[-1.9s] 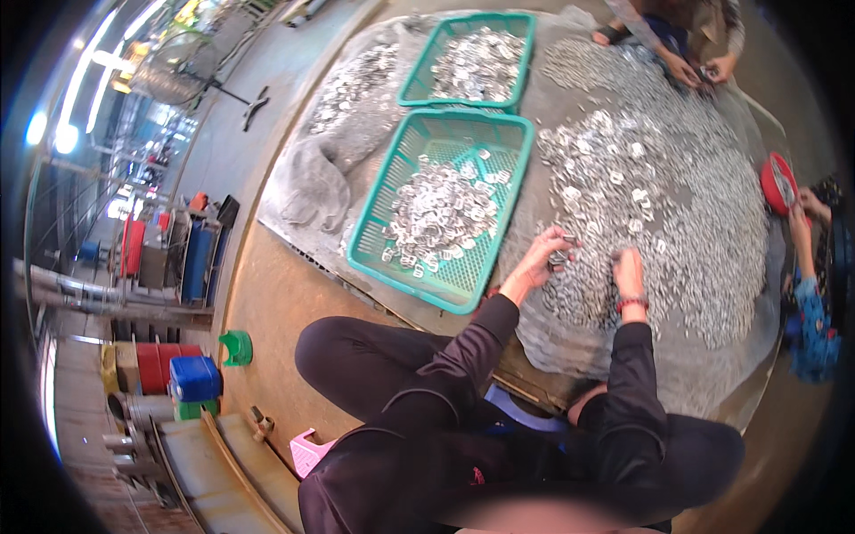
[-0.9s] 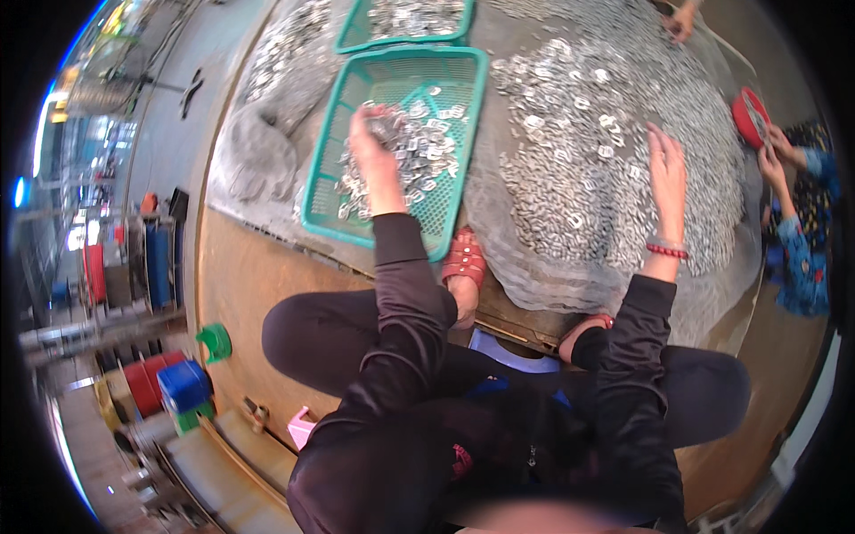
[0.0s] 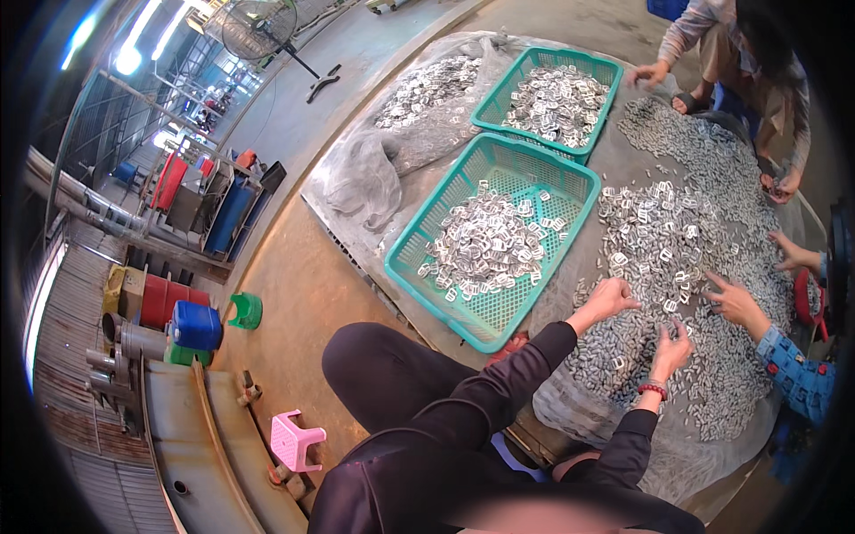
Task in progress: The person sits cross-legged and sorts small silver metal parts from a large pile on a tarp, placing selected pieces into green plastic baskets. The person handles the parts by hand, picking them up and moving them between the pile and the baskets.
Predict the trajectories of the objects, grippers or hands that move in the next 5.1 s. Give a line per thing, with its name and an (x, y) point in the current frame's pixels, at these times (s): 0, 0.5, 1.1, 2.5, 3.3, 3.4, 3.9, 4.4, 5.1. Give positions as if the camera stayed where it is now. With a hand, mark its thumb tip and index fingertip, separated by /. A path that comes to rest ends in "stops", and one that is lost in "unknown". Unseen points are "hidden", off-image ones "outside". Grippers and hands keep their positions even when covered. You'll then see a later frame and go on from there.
handful of silver metal buckles: (672, 328) (631, 323) hidden hidden hidden hidden hidden hidden hidden
left hand: (634, 301)/(621, 301) (623, 293)/(641, 312) (587, 249)/(588, 233) (626, 316)/(638, 292) (616, 301)/(625, 294) (623, 317)/(636, 299) (629, 321)/(624, 302) (602, 285)/(608, 284) (605, 319)/(595, 314)
right hand: (668, 329)/(679, 322) (636, 318)/(652, 293) (632, 350)/(638, 338) (654, 349)/(683, 333) (637, 344)/(643, 339) (644, 348)/(655, 337) (674, 319)/(671, 324) (677, 338)/(675, 338) (672, 341)/(666, 347)

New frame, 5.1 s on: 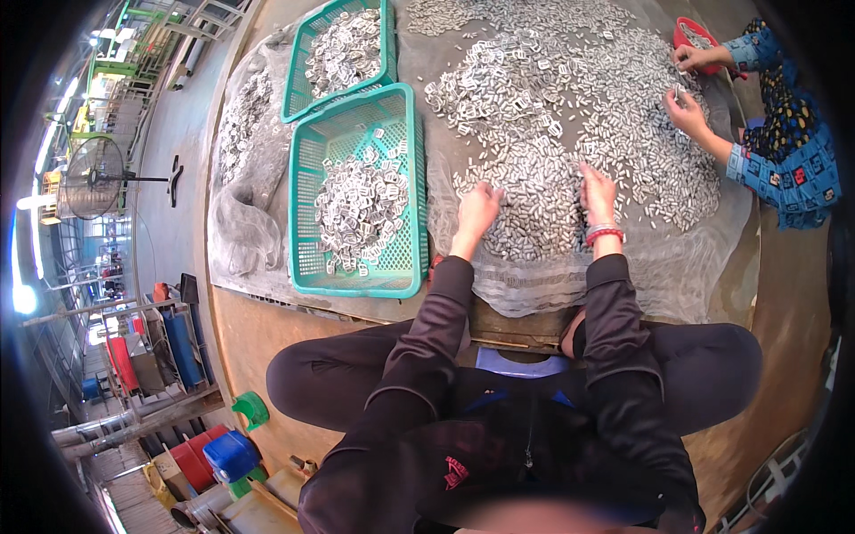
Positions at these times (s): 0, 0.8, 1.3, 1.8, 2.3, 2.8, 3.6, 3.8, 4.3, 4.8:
handful of silver metal buckles: (584, 195) (623, 149) (651, 114) (642, 153) (631, 188) (622, 184) (610, 181) (614, 179) (623, 170) (615, 172)
handful of silver metal buckles: hidden (506, 125) (518, 121) (533, 117) hidden hidden hidden hidden hidden hidden
left hand: (501, 192)/(490, 195) (510, 134)/(507, 128) (542, 144)/(539, 139) (538, 102)/(543, 100) (561, 134)/(554, 128) (589, 153)/(578, 142) (549, 84)/(551, 88) (551, 126)/(550, 116) (584, 126)/(580, 127) (517, 97)/(503, 80)
right hand: (580, 166)/(579, 176) (563, 167)/(567, 167) (622, 104)/(619, 109) (586, 182)/(594, 175) (622, 163)/(610, 158) (595, 176)/(602, 176) (605, 182)/(613, 171) (611, 183)/(618, 175) (636, 157)/(621, 148) (622, 154)/(607, 151)

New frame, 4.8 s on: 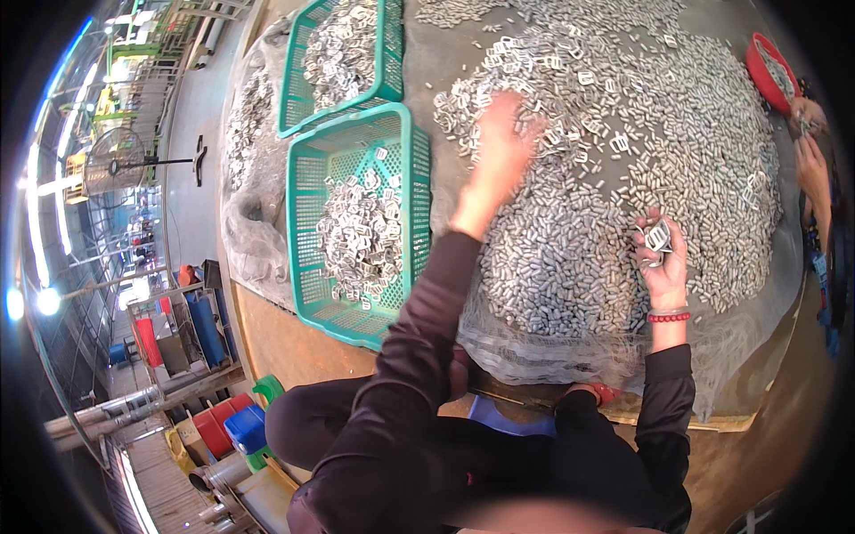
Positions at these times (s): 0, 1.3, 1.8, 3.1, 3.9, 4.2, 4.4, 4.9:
small bunch of silver metal buckles: hidden hidden hidden (687, 268) (632, 304) (627, 313) (617, 322) (626, 329)
left hand: (544, 132)/(527, 106) (568, 235)/(562, 212) (537, 223)/(548, 209) (547, 249)/(535, 249) (607, 294)/(609, 288) (618, 310)/(617, 309) (608, 317)/(608, 314) (611, 330)/(608, 321)
right hand: (669, 218)/(652, 211) (252, 237)/(279, 206) (407, 325)/(394, 275) (685, 244)/(687, 228) (641, 304)/(636, 292) (638, 312)/(633, 300) (629, 326)/(622, 315) (612, 346)/(626, 316)

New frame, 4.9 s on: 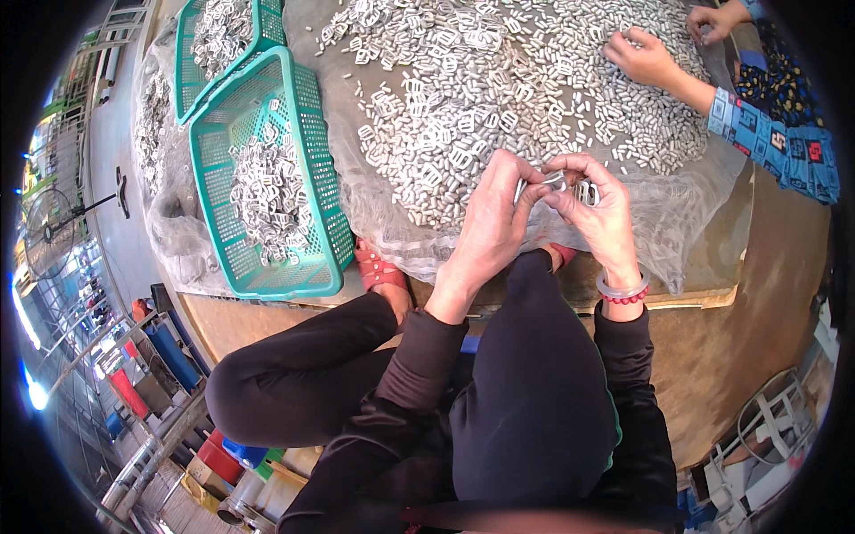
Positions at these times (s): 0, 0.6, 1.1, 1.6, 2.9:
small bunch of silver metal buckles: (554, 183) (564, 205) (556, 185) (548, 201) (553, 215)
left hand: (537, 189)/(529, 179) (549, 205)/(544, 197) (521, 186)/(518, 161) (540, 201)/(525, 168) (554, 228)/(530, 219)
right hand: (544, 204)/(550, 170) (556, 224)/(564, 206) (559, 191)/(558, 181) (555, 180)/(537, 185) (552, 211)/(549, 210)

